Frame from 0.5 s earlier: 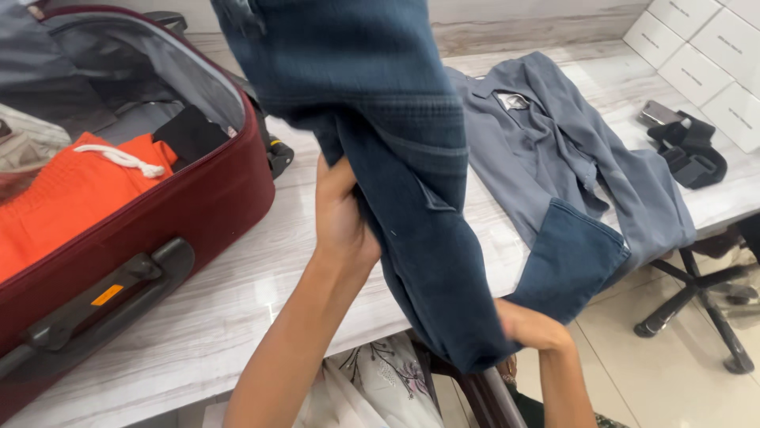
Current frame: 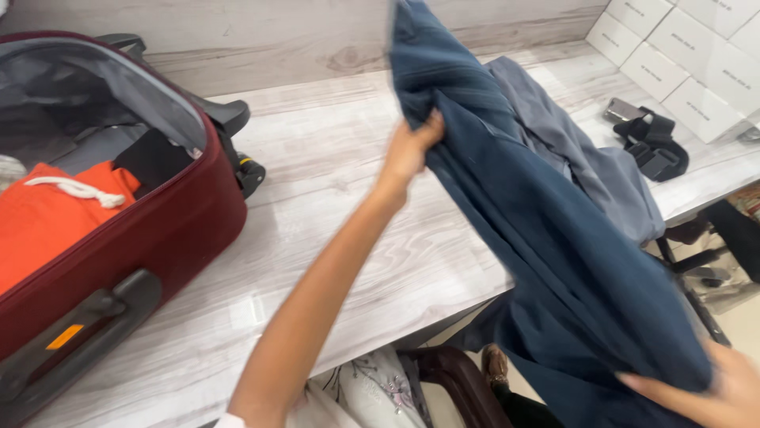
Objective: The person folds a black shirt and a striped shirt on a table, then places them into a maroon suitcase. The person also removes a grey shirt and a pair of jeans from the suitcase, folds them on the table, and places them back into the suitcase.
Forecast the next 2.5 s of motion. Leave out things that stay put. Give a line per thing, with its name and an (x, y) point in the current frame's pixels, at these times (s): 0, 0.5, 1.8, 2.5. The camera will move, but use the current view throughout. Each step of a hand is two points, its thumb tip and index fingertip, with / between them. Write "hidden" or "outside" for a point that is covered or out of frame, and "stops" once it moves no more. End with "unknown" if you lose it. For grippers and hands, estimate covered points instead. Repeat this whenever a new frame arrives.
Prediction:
blue jeans: (546, 226) (690, 144) (335, 152) hidden
orange drawstring shorts: (53, 220) (53, 220) (53, 220) outside
left hand: (444, 106)/(446, 104) (544, 31)/(542, 33) (24, 375)/outside (20, 378)/outside
right hand: (593, 351)/(624, 299) (656, 257)/outside (125, 226)/(117, 205) outside

